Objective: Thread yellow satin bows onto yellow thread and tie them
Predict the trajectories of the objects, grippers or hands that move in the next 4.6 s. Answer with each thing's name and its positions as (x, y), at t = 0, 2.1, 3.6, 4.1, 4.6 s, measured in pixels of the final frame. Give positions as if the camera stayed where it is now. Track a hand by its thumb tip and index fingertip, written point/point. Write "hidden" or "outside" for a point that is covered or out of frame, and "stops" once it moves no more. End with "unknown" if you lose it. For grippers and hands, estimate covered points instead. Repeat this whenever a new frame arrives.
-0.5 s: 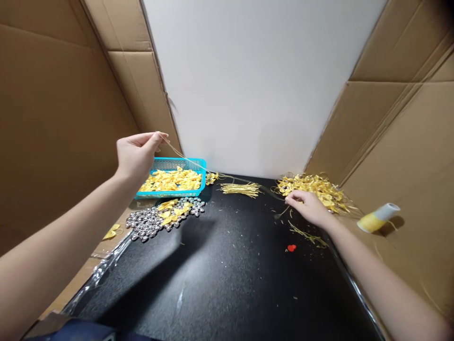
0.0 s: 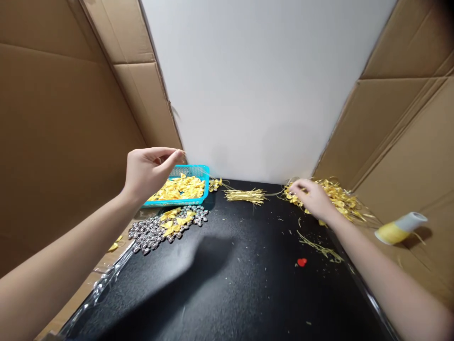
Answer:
thin yellow thread: (233, 188) (211, 196) (204, 160) (199, 157) (207, 243)
left hand: (183, 155)/(183, 158) (172, 158)/(171, 157) (195, 107)/(190, 114) unknown
right hand: (298, 183)/(297, 188) (253, 242)/(258, 254) (205, 204)/(209, 203) (231, 214)/(234, 226) (280, 259)/(275, 265)

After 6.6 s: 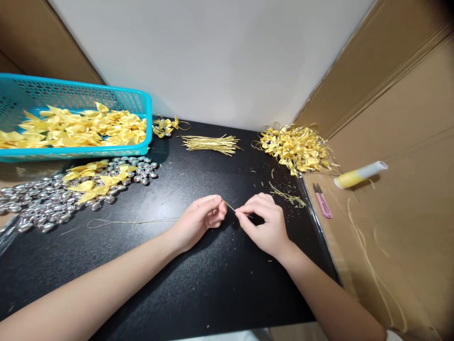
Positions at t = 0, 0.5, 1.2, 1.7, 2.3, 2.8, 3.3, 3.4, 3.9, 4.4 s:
left hand: (226, 198)/(223, 214) (233, 214)/(233, 227) (225, 212)/(224, 230) (224, 209)/(228, 224) (214, 203)/(219, 216) (219, 208)/(215, 223) (224, 217)/(219, 232) (224, 218)/(220, 233) (225, 216)/(219, 231) (232, 213)/(231, 219)
right hand: (239, 211)/(238, 219) (237, 216)/(236, 222) (241, 209)/(238, 213) (234, 217)/(228, 214) (225, 230)/(218, 208) (230, 223)/(218, 205) (225, 217)/(220, 215) (225, 218)/(222, 218) (228, 216)/(228, 224) (234, 210)/(237, 216)

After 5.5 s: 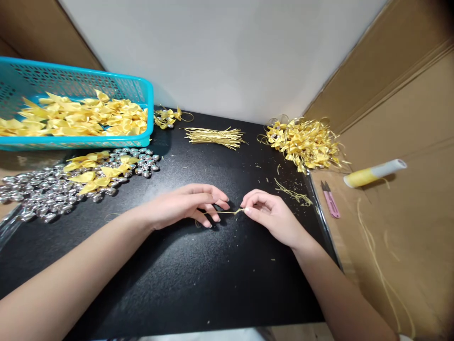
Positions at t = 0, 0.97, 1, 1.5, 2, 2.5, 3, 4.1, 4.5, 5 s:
thin yellow thread: (220, 213) (175, 214) stops
left hand: (221, 197)/(226, 202) (241, 207)/(239, 212) (241, 208)/(239, 213) (245, 211)/(246, 217) (245, 209)/(244, 217) (246, 212)/(241, 223) (244, 213)/(245, 219) (243, 213)/(245, 219) (241, 212)/(245, 219) (243, 217)/(246, 224)
right hand: (243, 210)/(249, 215) (246, 208)/(251, 212) (246, 208)/(251, 213) (256, 201)/(254, 199) (245, 212)/(267, 197) (245, 215)/(246, 192) (247, 213)/(248, 196) (254, 206)/(253, 199) (265, 205)/(257, 197) (272, 198)/(271, 189)

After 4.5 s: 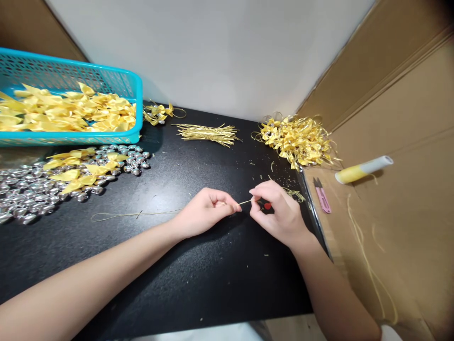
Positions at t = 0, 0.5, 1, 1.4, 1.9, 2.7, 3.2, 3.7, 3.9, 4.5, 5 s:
thin yellow thread: (167, 212) (167, 213) (161, 214) (171, 212) (169, 212) (169, 210) (170, 209) (169, 210) (169, 210) (168, 210) (154, 214)
pink thread snips: (321, 196) (321, 196) (321, 196) (321, 195) (322, 194) (259, 206) (256, 208) (257, 207) (257, 208) (280, 203) (315, 189)
left hand: (234, 209)/(238, 216) (236, 214)/(240, 221) (239, 206)/(246, 192) (242, 204)/(240, 213) (244, 206)/(240, 213) (242, 205)/(240, 213) (241, 205)/(239, 214) (243, 207)/(240, 215) (242, 207)/(240, 215) (241, 206)/(239, 213) (221, 185)/(219, 190)
right hand: (258, 201)/(250, 194) (265, 195)/(264, 185) (260, 203)/(263, 195) (277, 187)/(276, 180) (318, 195)/(326, 199) (265, 202)/(255, 212) (259, 206)/(256, 217) (260, 204)/(258, 219) (259, 205)/(259, 219) (284, 193)/(268, 209) (325, 184)/(294, 192)

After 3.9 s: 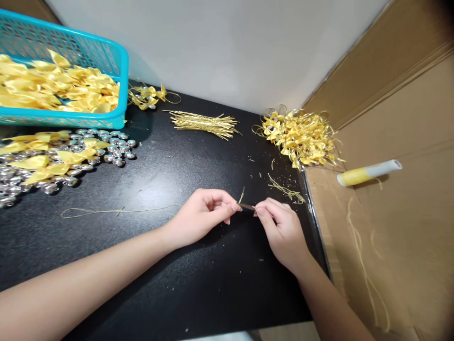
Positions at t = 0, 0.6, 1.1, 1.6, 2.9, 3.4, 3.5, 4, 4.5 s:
thin yellow thread: (153, 209) (152, 210) (133, 216) (114, 223) hidden (177, 210) (250, 284) (359, 331) (339, 287)
pink thread snips: (255, 209) (281, 207) (320, 193) (320, 192) (326, 202) stops
left hand: (238, 209)/(235, 217) (237, 208)/(234, 215) (216, 183)/(213, 189) (217, 182)/(214, 188) unknown
right hand: (257, 206)/(256, 221) (286, 195)/(266, 212) (331, 188)/(295, 193) (319, 194)/(317, 193) (249, 228)/(255, 243) (314, 215)/(299, 215) (368, 228)/(349, 223) (367, 230)/(360, 230) (346, 220)/(344, 223)

